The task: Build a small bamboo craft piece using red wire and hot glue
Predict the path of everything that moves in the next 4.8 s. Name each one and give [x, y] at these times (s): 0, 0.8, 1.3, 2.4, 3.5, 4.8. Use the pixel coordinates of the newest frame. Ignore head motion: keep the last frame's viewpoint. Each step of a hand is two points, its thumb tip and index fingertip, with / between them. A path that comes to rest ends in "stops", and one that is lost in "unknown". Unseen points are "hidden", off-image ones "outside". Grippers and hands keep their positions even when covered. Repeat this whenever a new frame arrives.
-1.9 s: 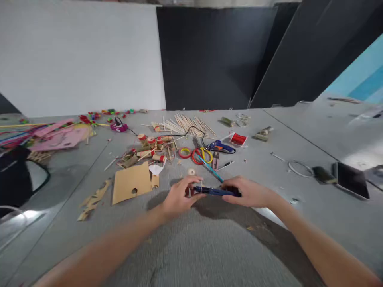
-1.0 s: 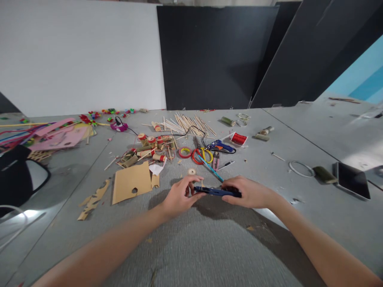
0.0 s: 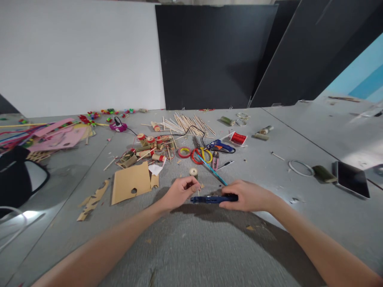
dark blue pruning shears: [215, 199] [218, 197] [218, 197] [221, 191] stops
left hand: [201, 185]/[198, 192] [201, 186]/[200, 194] [201, 187]/[200, 196] [206, 197]/[202, 185] [206, 198]/[202, 185] [204, 191]/[202, 186]
right hand: [220, 206]/[230, 205] [222, 202]/[225, 201] [223, 203]/[227, 202] [224, 197]/[226, 195] [223, 196]/[227, 197] [223, 194]/[232, 196]

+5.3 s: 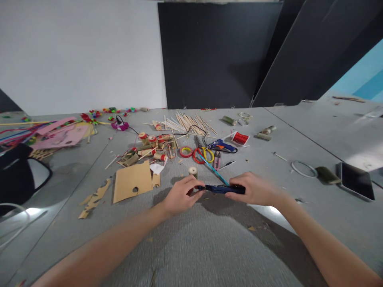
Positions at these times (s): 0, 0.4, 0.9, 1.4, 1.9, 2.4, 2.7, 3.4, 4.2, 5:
dark blue pruning shears: [223, 189] [223, 188] [223, 188] [222, 189] [223, 190] [256, 161] [261, 165] [264, 172] stops
left hand: [204, 191]/[205, 187] [201, 191]/[204, 188] [202, 190]/[203, 188] [201, 192]/[201, 190] [200, 194]/[200, 195] [203, 196]/[203, 198] [205, 199]/[206, 202] [190, 177]/[193, 183] [183, 171]/[189, 174] [187, 176]/[187, 169]
right hand: [225, 194]/[236, 196] [224, 194]/[235, 193] [224, 193]/[233, 190] [225, 194]/[235, 191] [225, 196]/[234, 192] [254, 168]/[256, 162] [261, 169]/[264, 164] [258, 161]/[261, 156] [241, 136]/[241, 133] [243, 124]/[245, 130]

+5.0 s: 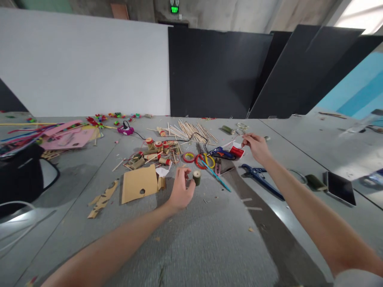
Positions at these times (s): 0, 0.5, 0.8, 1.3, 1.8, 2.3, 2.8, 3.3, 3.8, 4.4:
green bamboo tube with pale cap: [196, 178] [195, 179] [201, 184] [203, 186] [203, 186] [202, 185] [201, 183] [202, 186] stops
left hand: [191, 180]/[192, 173] [200, 184]/[198, 175] [205, 189]/[207, 181] [207, 191]/[208, 182] [206, 190]/[206, 181] [206, 189]/[205, 180] [206, 188]/[204, 179] [205, 189]/[207, 181] stops
right hand: [242, 134]/[243, 139] [229, 167]/[227, 170] [224, 183]/[220, 181] [236, 174]/[228, 168] [231, 182]/[231, 186] [237, 175]/[235, 176] [224, 194]/[217, 193] [223, 194]/[216, 189] stops

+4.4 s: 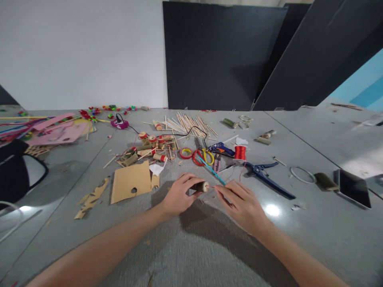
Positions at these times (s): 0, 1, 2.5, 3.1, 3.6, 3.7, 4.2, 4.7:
left hand: [202, 191]/[206, 181] [203, 191]/[207, 182] [204, 195]/[208, 184] [205, 197]/[208, 184] [206, 197]/[208, 183] [206, 196]/[208, 184] [206, 198]/[210, 185] [205, 194]/[207, 180]
right hand: [219, 194]/[213, 190] [219, 194]/[213, 193] [218, 195]/[209, 188] [215, 195]/[208, 183] [220, 185]/[217, 187] [221, 184]/[217, 185] [216, 194]/[212, 194] [218, 189]/[214, 189]

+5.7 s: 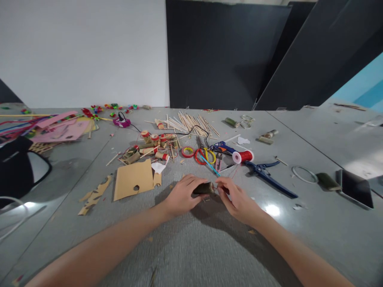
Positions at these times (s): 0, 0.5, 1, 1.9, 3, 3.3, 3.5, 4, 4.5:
green bamboo tube with pale cap: [204, 188] [205, 189] [214, 178] [204, 184] [199, 190] [208, 193] stops
left hand: [208, 196]/[210, 183] [208, 199]/[208, 184] [201, 183]/[205, 176] [195, 175]/[196, 181] [199, 181]/[204, 186] [201, 182]/[201, 188] [202, 182]/[201, 189] [202, 183]/[205, 186] [204, 186]/[206, 182]
right hand: [220, 191]/[215, 185] [214, 193]/[211, 185] [224, 177]/[221, 176] [211, 190]/[207, 182] [201, 193]/[199, 189] [207, 201]/[203, 198] [206, 202]/[201, 200] [205, 199]/[204, 200] [210, 190]/[209, 192]

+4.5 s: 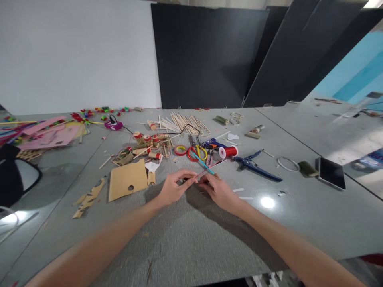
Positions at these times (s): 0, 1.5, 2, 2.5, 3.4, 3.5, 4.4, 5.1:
green bamboo tube with pale cap: [202, 187] hidden hidden hidden hidden hidden [187, 183] [189, 184]
left hand: [195, 180]/[197, 176] [195, 181]/[198, 182] [194, 179]/[197, 181] [193, 178]/[196, 180] [194, 178]/[198, 179] [194, 178]/[198, 179] [187, 171]/[189, 173] [190, 173]/[192, 176]
right hand: [201, 184]/[201, 186] [199, 182]/[198, 181] [202, 180]/[200, 180] [197, 185]/[197, 188] [198, 180]/[199, 183] [199, 180]/[200, 183] [194, 172]/[195, 174] [200, 174]/[200, 173]

